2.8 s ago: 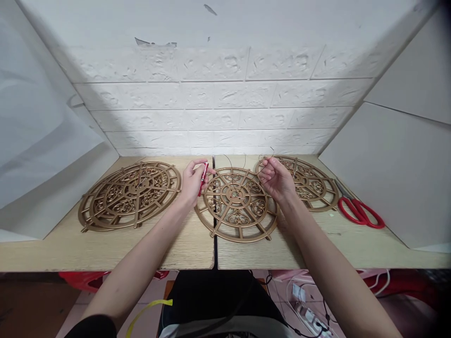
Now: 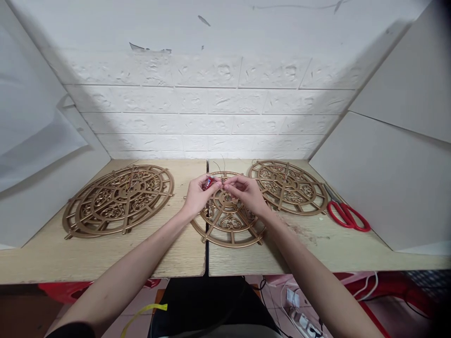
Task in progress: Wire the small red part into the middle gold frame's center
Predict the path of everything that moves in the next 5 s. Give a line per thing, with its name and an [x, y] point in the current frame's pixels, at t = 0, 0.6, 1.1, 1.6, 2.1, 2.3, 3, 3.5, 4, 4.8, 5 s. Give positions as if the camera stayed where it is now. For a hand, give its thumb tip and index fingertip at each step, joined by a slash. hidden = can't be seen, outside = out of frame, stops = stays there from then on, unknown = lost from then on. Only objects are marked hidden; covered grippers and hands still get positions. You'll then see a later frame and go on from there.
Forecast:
small red cylindrical part: [208, 184] [209, 185] [208, 183] [210, 192] [217, 200] [219, 199] [219, 201] [218, 200] [214, 192] [202, 182] [199, 181]
thin gold wire: [223, 176] [223, 177] [224, 177] [225, 178] [226, 177] [226, 177] [226, 177] [225, 179] [223, 184] [230, 174] [233, 172]
left hand: [224, 182]/[221, 181] [226, 185]/[220, 185] [225, 183]/[219, 184] [215, 176]/[222, 181] [226, 186]/[227, 175] [226, 186]/[225, 175] [225, 187]/[225, 178] [225, 187]/[225, 179] [218, 178]/[215, 174] [199, 174]/[198, 172] [197, 174]/[196, 172]
right hand: [223, 187]/[223, 186] [224, 186]/[222, 187] [225, 186]/[224, 187] [229, 181]/[227, 183] [230, 180]/[229, 183] [230, 181]/[229, 183] [231, 181]/[228, 184] [230, 182]/[228, 185] [224, 189]/[224, 191] [236, 178]/[232, 176] [241, 179]/[239, 172]

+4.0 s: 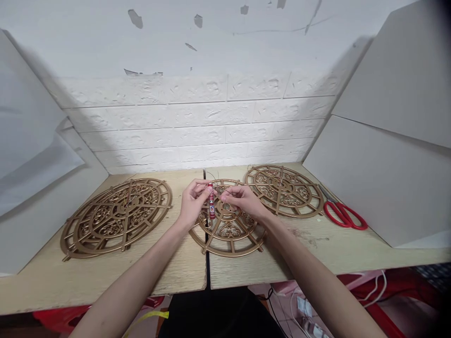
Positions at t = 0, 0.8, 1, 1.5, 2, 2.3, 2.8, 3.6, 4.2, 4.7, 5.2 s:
small red cylindrical part: [211, 202] [200, 192] [197, 192] [201, 193] [206, 196] [208, 198] [208, 198] [197, 195] [216, 200] [219, 199] [215, 198]
thin gold wire: [219, 193] [225, 183] [228, 180] [212, 204] [212, 205] [214, 205] [219, 197] [220, 206] [223, 197] [221, 194] [220, 195]
left hand: [214, 188]/[211, 183] [196, 184]/[195, 183] [194, 184]/[193, 183] [196, 185]/[194, 184] [199, 187]/[196, 185] [200, 185]/[194, 185] [202, 184]/[196, 184] [197, 181]/[193, 178] [221, 203]/[222, 192] [221, 204]/[223, 192] [219, 201]/[222, 190]
right hand: [220, 199]/[221, 200] [232, 186]/[228, 185] [236, 187]/[233, 180] [215, 206]/[211, 208] [212, 208]/[212, 210] [216, 208]/[217, 212] [220, 199]/[218, 201] [222, 208]/[219, 209] [221, 202]/[221, 202] [222, 197]/[222, 197] [221, 199]/[218, 200]

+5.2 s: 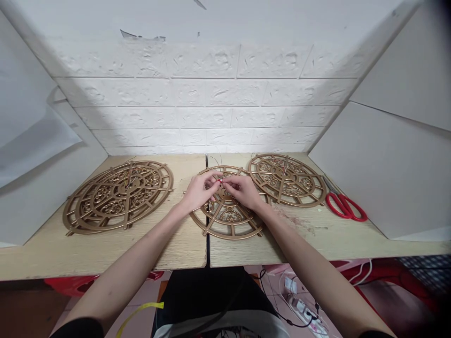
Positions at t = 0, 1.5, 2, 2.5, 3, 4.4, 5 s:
small red cylindrical part: [217, 183] [211, 198] [214, 195] stops
thin gold wire: [222, 180] [223, 192] [221, 195] [221, 206] stops
left hand: [222, 186]/[225, 175] [217, 179]/[215, 179] stops
right hand: [223, 184]/[220, 185] [228, 193]/[223, 194] [223, 198]/[221, 198] [222, 210]/[224, 210] [220, 208]/[225, 208] stops

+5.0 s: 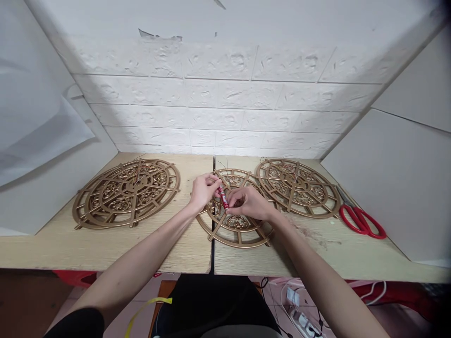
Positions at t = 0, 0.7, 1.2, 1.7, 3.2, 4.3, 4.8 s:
small red cylindrical part: [223, 196] [223, 194] [223, 194] [223, 194] [219, 189] [215, 184] [223, 191]
thin gold wire: [227, 210] [227, 209] [226, 209] [227, 210] [236, 183] [234, 186] [233, 188]
left hand: [225, 181]/[220, 182] [224, 181]/[221, 180] [224, 181]/[221, 181] [222, 183]/[220, 182] [222, 178]/[219, 174] [227, 186]/[224, 188] [230, 193]/[226, 197]
right hand: [226, 213]/[232, 212] [226, 212]/[231, 207] [227, 214]/[223, 206] [228, 215]/[224, 209] [240, 186]/[235, 182] [235, 189]/[233, 190] [235, 191]/[231, 189]

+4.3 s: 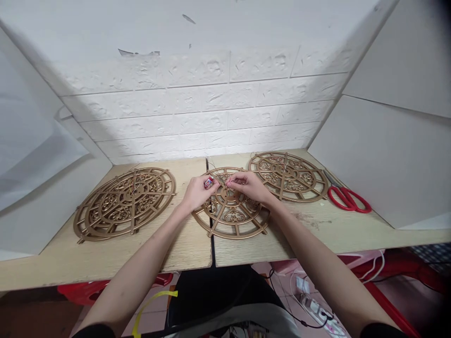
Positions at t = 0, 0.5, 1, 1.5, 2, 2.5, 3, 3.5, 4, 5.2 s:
small red cylindrical part: [209, 183] [216, 188] [215, 188] [215, 188] [215, 187] [215, 187] [208, 182] [205, 180] [208, 183] [209, 181]
thin gold wire: [225, 182] [225, 185] [223, 192] [227, 186] [239, 169] [260, 156] [260, 153] [226, 177] stops
left hand: [219, 184]/[218, 186] [224, 189]/[220, 194] [222, 188]/[219, 192] [221, 187]/[220, 189] [221, 187]/[221, 188] [220, 187]/[220, 188] [214, 183]/[213, 182] [220, 178]/[218, 180] [225, 182]/[225, 175] [222, 180]/[222, 180]
right hand: [227, 185]/[226, 186] [227, 186]/[224, 186] [225, 193]/[229, 195] [226, 190]/[227, 191] [238, 173]/[239, 173] [260, 159]/[259, 159] [259, 156]/[259, 155] [228, 181]/[227, 181] [225, 185]/[223, 184] [227, 182]/[226, 179]

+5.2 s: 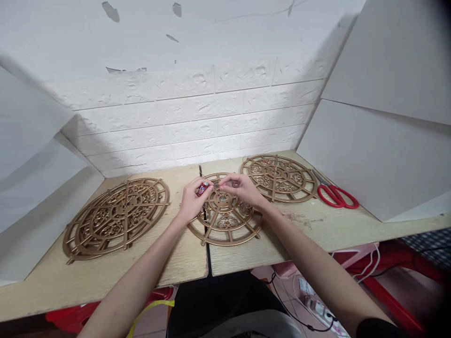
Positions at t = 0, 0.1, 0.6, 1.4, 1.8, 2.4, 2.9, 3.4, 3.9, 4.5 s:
small red cylindrical part: [202, 189] [201, 189] [209, 194] [211, 198] [210, 201] [204, 192] stops
thin gold wire: [217, 185] [217, 184] [219, 177] [218, 181] [218, 181] [211, 198] [210, 203] [210, 200] stops
left hand: [214, 187]/[214, 186] [213, 187]/[213, 183] [211, 184]/[215, 185] [216, 189]/[214, 178] [216, 188]/[215, 183] [201, 180]/[194, 180] stops
right hand: [219, 188]/[218, 186] [219, 187]/[219, 185] [222, 177]/[222, 178] [218, 184]/[219, 184] [219, 182]/[220, 182] [212, 199]/[212, 199] [211, 204]/[212, 203] [211, 201]/[207, 196] [212, 199]/[209, 196] [211, 204]/[204, 199]

